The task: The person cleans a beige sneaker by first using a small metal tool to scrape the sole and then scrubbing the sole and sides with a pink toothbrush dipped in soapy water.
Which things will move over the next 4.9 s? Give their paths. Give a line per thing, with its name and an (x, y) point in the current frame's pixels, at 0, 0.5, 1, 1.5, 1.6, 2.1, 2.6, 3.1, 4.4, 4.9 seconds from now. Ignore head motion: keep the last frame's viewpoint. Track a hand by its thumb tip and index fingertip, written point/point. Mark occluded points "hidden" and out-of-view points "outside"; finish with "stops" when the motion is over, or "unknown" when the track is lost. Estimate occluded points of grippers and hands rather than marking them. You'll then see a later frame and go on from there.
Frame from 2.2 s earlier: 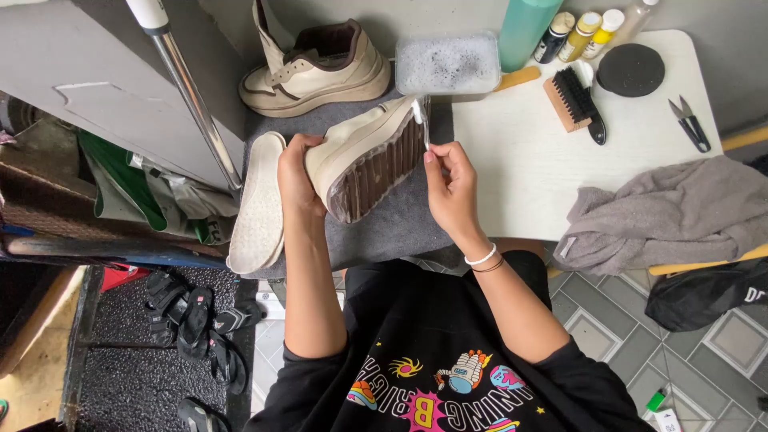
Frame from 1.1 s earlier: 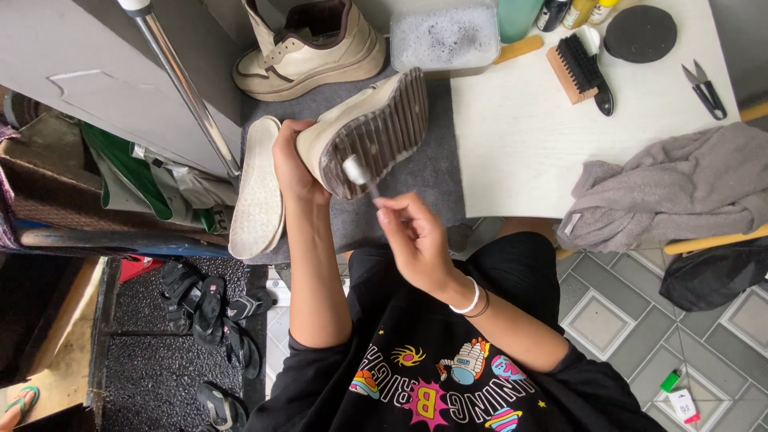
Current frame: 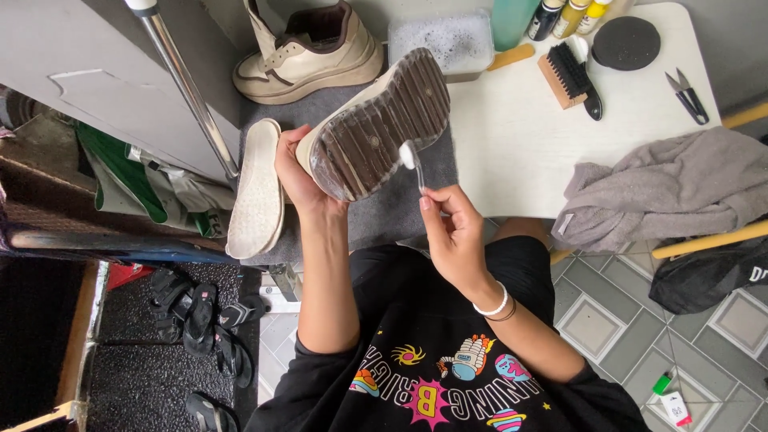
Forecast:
beige sneaker with brown sole: (376, 127) (371, 130) (355, 146) (355, 150) (357, 152) (356, 154) (356, 156) (357, 158) (351, 162) (351, 166)
clear toothbrush with white bristles: (421, 182) (407, 201) (486, 76) (469, 95) (472, 97) (452, 102) (438, 98) (440, 91) (413, 109) (403, 122)
left hand: (311, 126)/(317, 134) (309, 129)/(318, 140) (299, 151)/(307, 157) (304, 153)/(311, 160) (305, 155)/(312, 160) (303, 158)/(312, 162) (305, 159)/(312, 163) (307, 162)/(313, 167) (303, 170)/(305, 177) (300, 177)/(303, 184)
right hand: (428, 200)/(423, 203) (415, 222)/(408, 224) (496, 93)/(492, 91) (477, 116)/(475, 113) (484, 119)/(482, 116) (460, 119)/(460, 114) (447, 114)/(440, 115) (450, 116)/(445, 104) (423, 119)/(416, 121) (411, 135)/(404, 137)

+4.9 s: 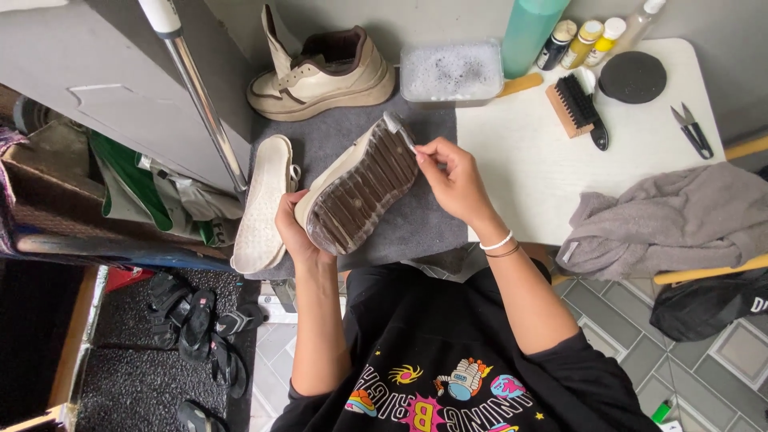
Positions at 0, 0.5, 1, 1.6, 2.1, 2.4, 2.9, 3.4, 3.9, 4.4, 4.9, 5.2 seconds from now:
beige sneaker with brown sole: (359, 186) (362, 190) (364, 193) (386, 190) (397, 192) (418, 190) (432, 199) (435, 200) (429, 198) (420, 196) (405, 196) (397, 193)
clear toothbrush with white bristles: (412, 144) (417, 138) (422, 162) (450, 187) (463, 207) (461, 219) (500, 220) (497, 225) (476, 226) (512, 162) (487, 178) (490, 175)
left hand: (309, 195)/(312, 202) (316, 192)/(317, 195) (316, 191)/(312, 193) (338, 182)/(322, 202) (358, 178)/(337, 201) (388, 170)/(367, 195) (398, 179)/(370, 202) (406, 177)/(377, 199) (396, 174)/(370, 197) (385, 179)/(372, 198) (369, 185)/(351, 206) (362, 183)/(341, 205)
right hand: (420, 157)/(413, 159) (428, 151)/(421, 151) (435, 174)/(427, 175) (477, 200)/(467, 201) (485, 223)/(476, 220) (482, 240)/(473, 241) (508, 238)/(507, 247) (504, 241)/(502, 253) (485, 245)/(480, 246) (524, 180)/(516, 175) (503, 197)/(493, 197) (509, 191)/(495, 190)

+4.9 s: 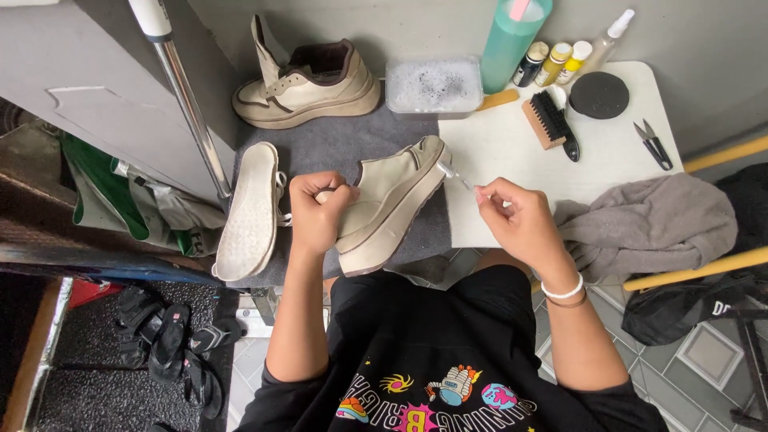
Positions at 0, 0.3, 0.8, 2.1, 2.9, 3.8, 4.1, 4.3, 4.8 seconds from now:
beige sneaker with brown sole: (390, 202) (382, 199) (385, 200) (400, 188) (406, 195) (389, 181) (379, 188) (373, 190) (380, 187)
clear toothbrush with white bristles: (468, 185) (471, 181) (471, 164) (432, 254) (459, 223) (446, 223) (482, 104) (463, 78) (477, 76)
left hand: (355, 191)/(336, 213) (347, 190)/(327, 211) (348, 193)/(329, 215) (375, 157)/(360, 179) (383, 169)/(366, 192) (353, 163)/(338, 186) (335, 184)/(319, 205) (328, 188)/(303, 211) (343, 183)/(330, 206)
right hand: (484, 202)/(474, 203) (489, 196)/(476, 196) (485, 177)/(477, 177) (452, 267)/(442, 274) (478, 240)/(468, 243) (461, 238)/(454, 242) (497, 118)/(492, 115) (476, 84)/(471, 89) (486, 84)/(485, 85)

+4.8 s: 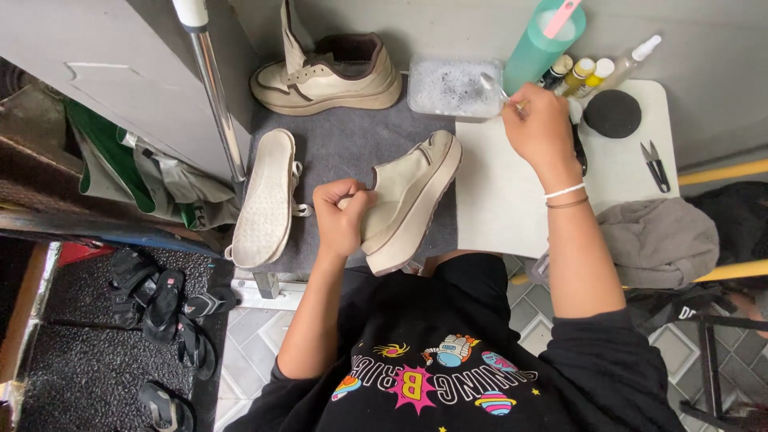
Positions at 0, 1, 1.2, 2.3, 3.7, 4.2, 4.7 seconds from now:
beige sneaker with brown sole: (408, 200) (399, 176) (398, 175) (401, 178) stops
clear toothbrush with white bristles: (505, 96) (451, 186) (450, 186) (463, 177) (473, 158) (479, 142) (482, 142)
left hand: (373, 192)/(359, 213) (359, 171)/(343, 193) (361, 173)/(343, 193) (366, 177)/(350, 198) stops
right hand: (513, 106)/(512, 106) (463, 200)/(458, 196) (463, 199)/(458, 197) (477, 194)/(470, 190) (491, 171)/(482, 168) (494, 155)/(486, 149) (494, 156)/(488, 150)

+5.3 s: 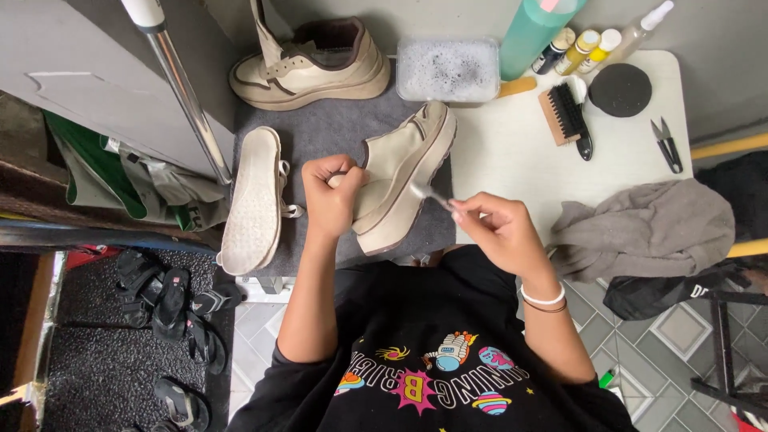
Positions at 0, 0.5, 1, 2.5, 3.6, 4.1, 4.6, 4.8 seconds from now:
beige sneaker with brown sole: (402, 174) (408, 182) (405, 183) (392, 186) (391, 185) (388, 181) (379, 178) (378, 178)
clear toothbrush with white bristles: (444, 202) (446, 214) (450, 217) (454, 179) (473, 127) (435, 211) (452, 127) (444, 130)
left hand: (362, 173)/(345, 193) (372, 176)/(356, 198) (364, 181)/(347, 204) (349, 194)/(333, 214) (349, 196)/(334, 215) (345, 189)/(330, 208) (333, 185)/(326, 197) (333, 189)/(323, 207)
right hand: (458, 215)/(449, 211) (462, 233)/(454, 232) (463, 230)/(457, 232) (470, 192)/(464, 191) (489, 139)/(479, 135) (455, 222)/(447, 224) (458, 146)/(451, 141) (448, 151)/(439, 145)

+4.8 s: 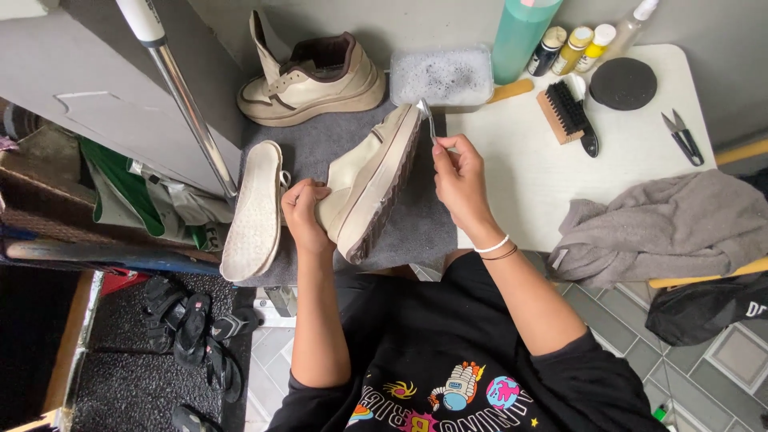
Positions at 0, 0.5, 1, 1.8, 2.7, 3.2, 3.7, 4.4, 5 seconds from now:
beige sneaker with brown sole: (368, 180) (367, 183) (368, 183) (358, 167) (366, 170) (368, 164) (370, 161) stops
clear toothbrush with white bristles: (432, 130) (442, 135) (427, 140) (425, 144) (430, 163) (444, 156) (432, 156) (416, 174) (422, 171)
left hand: (324, 192)/(314, 210) (322, 190)/(311, 207) (322, 186)/(312, 204) (311, 152)/(308, 158) (320, 141)/(316, 148) (313, 113)/(319, 116) (317, 118)/(324, 123) (313, 116)/(321, 122) (318, 112)/(330, 122)
right hand: (438, 150)/(429, 145) (447, 152)/(439, 148) (429, 161)/(422, 158) (426, 159)/(419, 158) (432, 180)/(424, 180) (442, 175)/(433, 175) (436, 176)/(426, 179) (417, 196)/(407, 200) (428, 195)/(415, 199)

